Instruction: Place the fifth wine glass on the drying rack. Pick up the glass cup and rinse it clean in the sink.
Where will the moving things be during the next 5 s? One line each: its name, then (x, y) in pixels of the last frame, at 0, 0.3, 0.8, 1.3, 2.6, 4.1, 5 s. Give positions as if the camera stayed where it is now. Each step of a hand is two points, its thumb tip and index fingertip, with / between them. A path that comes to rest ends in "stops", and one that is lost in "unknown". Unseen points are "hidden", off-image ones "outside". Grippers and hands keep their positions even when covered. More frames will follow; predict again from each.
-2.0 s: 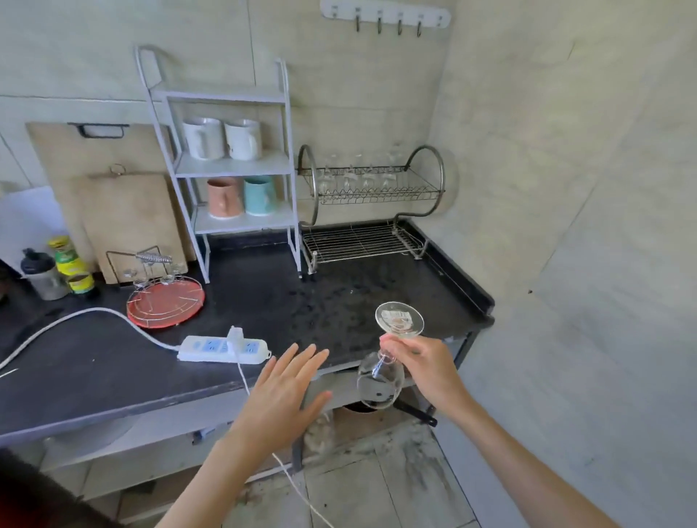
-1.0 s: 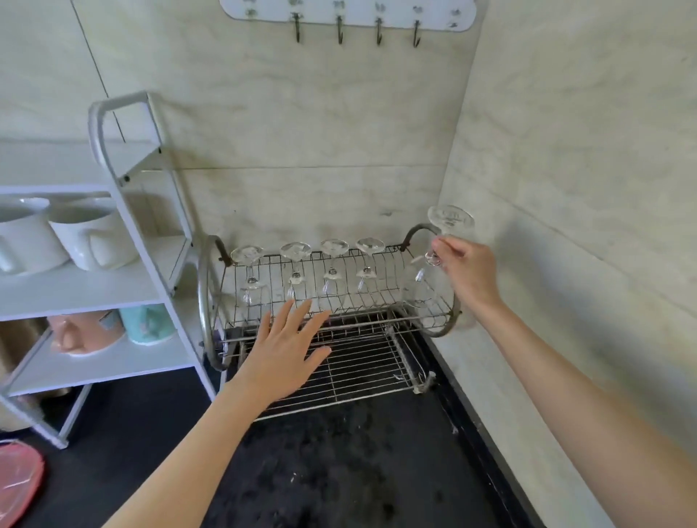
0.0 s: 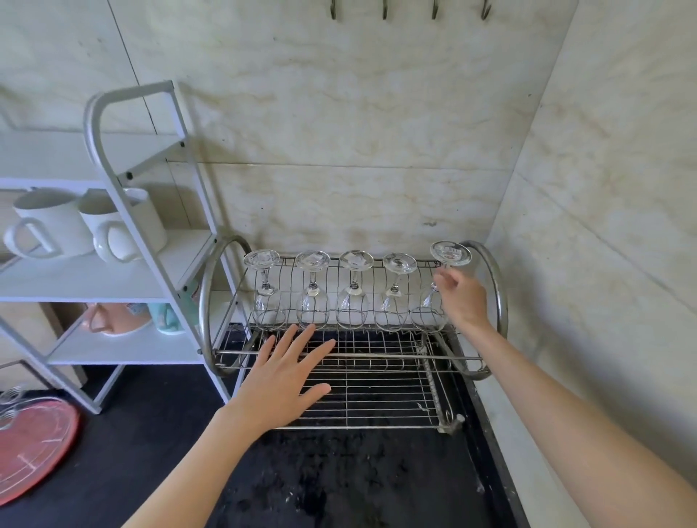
left hand: (338, 383)/(334, 331) (339, 395)/(331, 330) outside unknown
right hand: (438, 274)/(437, 266) (429, 296)/(447, 272) outside/(235, 520) unknown

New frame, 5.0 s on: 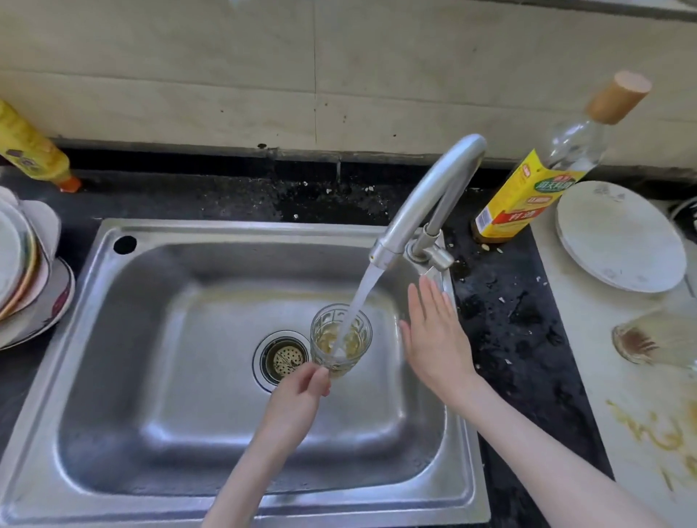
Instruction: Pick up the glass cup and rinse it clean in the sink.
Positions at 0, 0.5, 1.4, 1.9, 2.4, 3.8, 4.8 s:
square-patterned glass mug: (340, 340) (344, 338) (347, 357) (350, 361) (358, 354) (356, 339) (363, 358)
left hand: (328, 363)/(329, 386) (320, 354)/(326, 377) (332, 326)/(336, 318) (316, 308)/(315, 297) (340, 317)/(328, 304) (327, 324)/(340, 315) (347, 323)/(339, 301)
right hand: (404, 323)/(418, 297) (370, 346)/(373, 305) (365, 315)/(322, 345) (355, 336)/(326, 340) (348, 329)/(333, 328) (387, 323)/(374, 327) (384, 318)/(340, 326)

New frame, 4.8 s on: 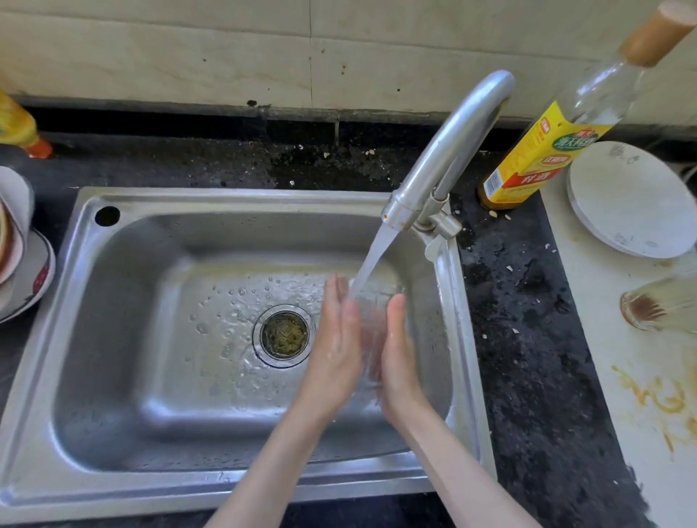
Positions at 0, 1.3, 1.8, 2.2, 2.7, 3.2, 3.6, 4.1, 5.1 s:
square-patterned glass mug: (367, 330) (352, 313) (365, 301) (350, 307) (355, 302) (354, 316) (361, 323) (372, 322) (370, 313)
left hand: (352, 294)/(341, 272) (324, 302)/(335, 296) (317, 282)/(328, 270) (372, 354)/(414, 313) (368, 293)/(390, 293) (332, 267)/(385, 300) (377, 304)/(385, 309) (377, 300)/(410, 304) (379, 293)/(396, 301)
right hand: (391, 288)/(343, 298) (364, 325)/(377, 278) (401, 274)/(363, 285) (394, 276)/(370, 287) (388, 272)/(378, 271) (383, 284)/(371, 281) (378, 280)/(366, 299) (403, 281)/(392, 281) (395, 288)/(378, 294)

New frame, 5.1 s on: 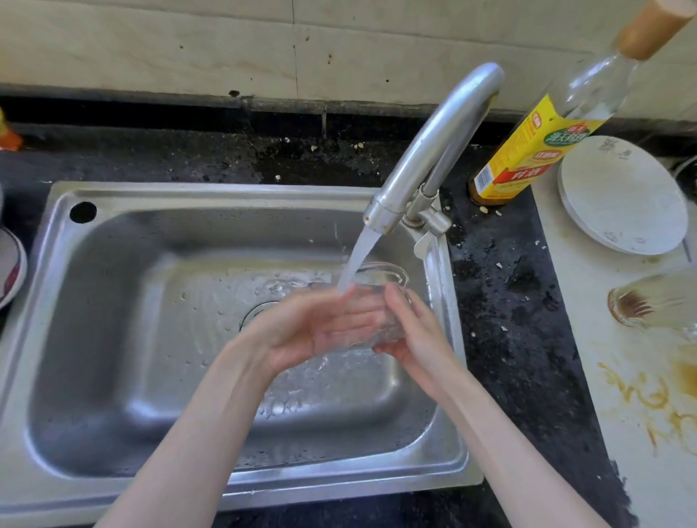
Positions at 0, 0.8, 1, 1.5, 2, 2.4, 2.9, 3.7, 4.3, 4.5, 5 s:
square-patterned glass mug: (357, 314) (357, 319) (356, 325) (362, 314) (366, 300) (339, 317) (347, 319) (365, 313) (362, 290) (357, 290) (375, 297)
metal faucet handle: (431, 234) (431, 234) (431, 234) (431, 234) (431, 234) (431, 234) (431, 234) (431, 234) (441, 220) stops
left hand: (366, 294)/(383, 301) (379, 336)/(393, 334) (375, 290)/(398, 298) (371, 343)/(389, 337) (400, 351)/(349, 250) (359, 289)/(330, 262) (360, 274)/(360, 284) (390, 336)/(363, 277) (391, 309)/(350, 232) (398, 314)/(344, 232) (420, 342)/(367, 252)
right hand: (383, 287)/(366, 292) (390, 291)/(363, 304) (391, 294)/(382, 281) (391, 292)/(358, 312) (373, 285)/(335, 290) (377, 278)/(338, 274) (363, 318)/(358, 283) (423, 260)/(408, 256) (474, 207)/(453, 217) (486, 203)/(451, 219) (398, 294)/(346, 318)

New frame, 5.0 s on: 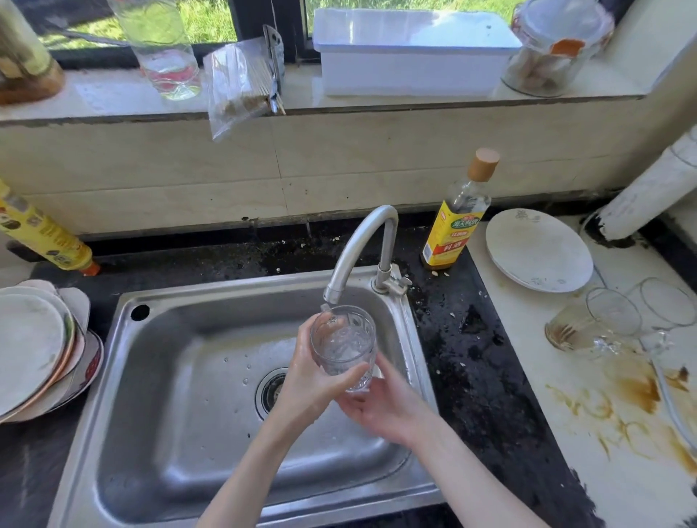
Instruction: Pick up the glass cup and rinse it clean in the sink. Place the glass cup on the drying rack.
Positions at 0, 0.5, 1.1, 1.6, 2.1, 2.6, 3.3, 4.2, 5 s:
square-patterned glass mug: (345, 346) (364, 358) (356, 356) (408, 411) outside hidden hidden hidden hidden
left hand: (370, 370)/(336, 316) (369, 383)/(338, 347) (364, 397)/(334, 352) (370, 438)/(347, 375) outside unknown
right hand: (364, 343)/(330, 366) (377, 335)/(382, 326) (346, 358)/(363, 337) (378, 418)/(410, 365) outside unknown

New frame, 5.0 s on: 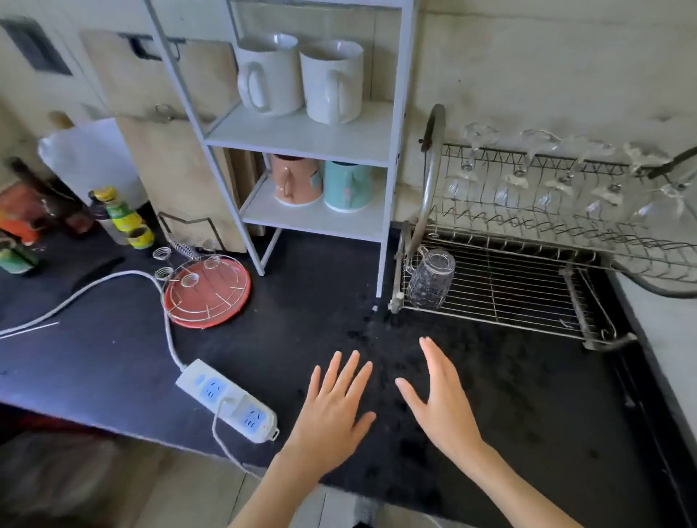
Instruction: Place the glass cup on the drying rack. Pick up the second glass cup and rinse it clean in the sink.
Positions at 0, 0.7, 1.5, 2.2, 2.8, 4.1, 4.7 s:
left hand: (372, 414)/(364, 373) outside outside outside outside outside outside
right hand: (397, 376)/(421, 331) outside outside outside outside outside outside

